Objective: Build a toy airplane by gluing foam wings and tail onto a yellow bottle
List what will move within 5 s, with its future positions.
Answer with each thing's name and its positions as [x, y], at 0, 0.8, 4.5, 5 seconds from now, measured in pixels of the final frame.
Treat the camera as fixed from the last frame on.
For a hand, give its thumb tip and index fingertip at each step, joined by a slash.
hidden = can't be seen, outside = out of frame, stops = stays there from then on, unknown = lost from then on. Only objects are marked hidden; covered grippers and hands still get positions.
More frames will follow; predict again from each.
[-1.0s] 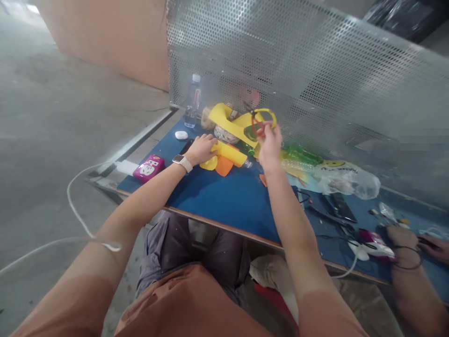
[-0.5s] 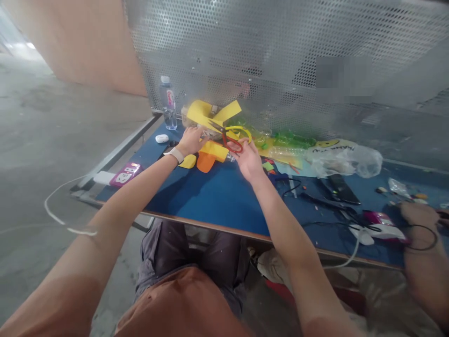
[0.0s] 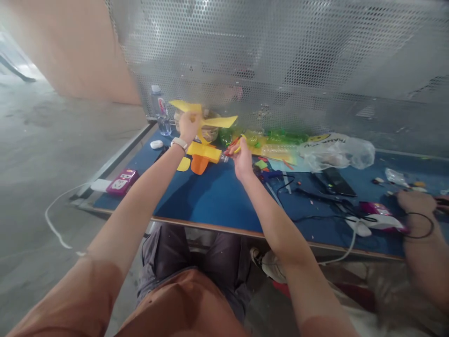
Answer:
scissors with red and yellow handles: [234, 148] [231, 145] [237, 152] [228, 156]
large yellow foam sheet: [201, 115] [196, 133] [206, 135] [201, 146]
left hand: [197, 119]/[198, 117] [182, 141]/[180, 130] unknown
right hand: [240, 131]/[231, 150] [235, 138]/[226, 154] [216, 154]/[224, 151] [217, 160]/[218, 155]

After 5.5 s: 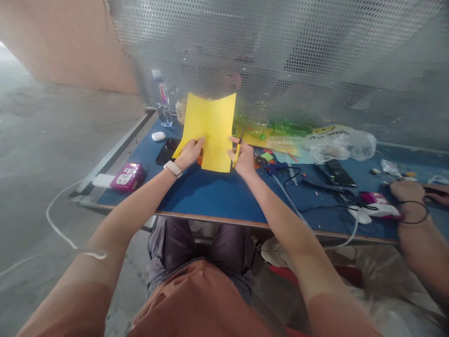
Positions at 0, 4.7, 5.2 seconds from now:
scissors with red and yellow handles: [239, 149] [227, 153] [227, 153]
large yellow foam sheet: [210, 130] [186, 97] [187, 97]
left hand: [205, 137]/[199, 150] [187, 114]/[185, 127] [189, 118]/[188, 128]
right hand: [226, 151]/[226, 143] [211, 148]/[225, 165] [210, 147]/[225, 164]

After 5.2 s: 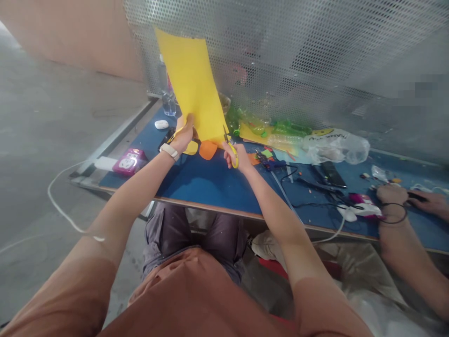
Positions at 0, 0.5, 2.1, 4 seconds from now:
large yellow foam sheet: [194, 86] [194, 87] [196, 91] [206, 90]

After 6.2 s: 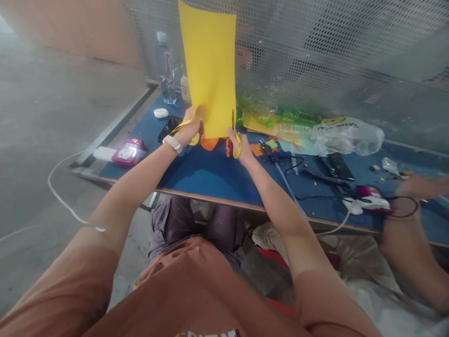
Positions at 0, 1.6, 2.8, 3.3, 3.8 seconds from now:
large yellow foam sheet: [210, 72] [223, 76] [223, 92] [223, 94] [223, 96]
left hand: [202, 96]/[205, 113] [204, 103]/[204, 111] [210, 105]/[209, 115] unknown

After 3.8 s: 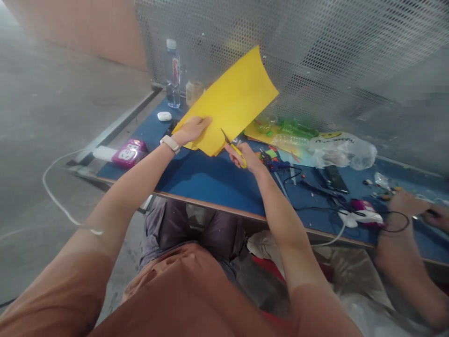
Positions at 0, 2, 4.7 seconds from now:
large yellow foam sheet: [227, 104] hidden [223, 142]
right hand: [217, 145]/[233, 159] [214, 148]/[230, 158] [217, 152]/[222, 149]

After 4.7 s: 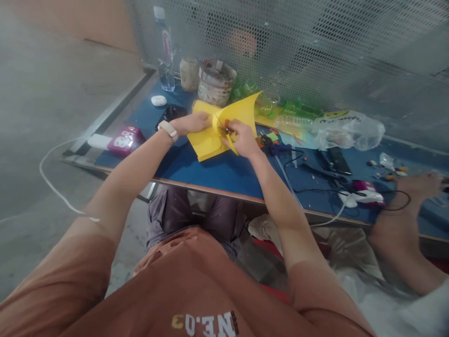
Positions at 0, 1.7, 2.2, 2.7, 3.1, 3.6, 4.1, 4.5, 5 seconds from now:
scissors with red and yellow handles: [227, 134] [234, 128] [231, 127] [229, 126] [227, 127] [227, 128] [229, 127] [229, 127] [246, 117]
large yellow foam sheet: [222, 125] [221, 136] [221, 138] [221, 141] [217, 141] [217, 142] [218, 144] stops
left hand: [225, 127]/[213, 129] [194, 119]/[198, 107] [194, 122]/[189, 107] [195, 121]/[186, 102] [201, 118]/[195, 102] [198, 120]/[195, 103] [203, 136]/[193, 136] [210, 147]/[204, 142] [213, 145]/[202, 141]
right hand: [215, 137]/[221, 133] [217, 124]/[223, 123] unknown

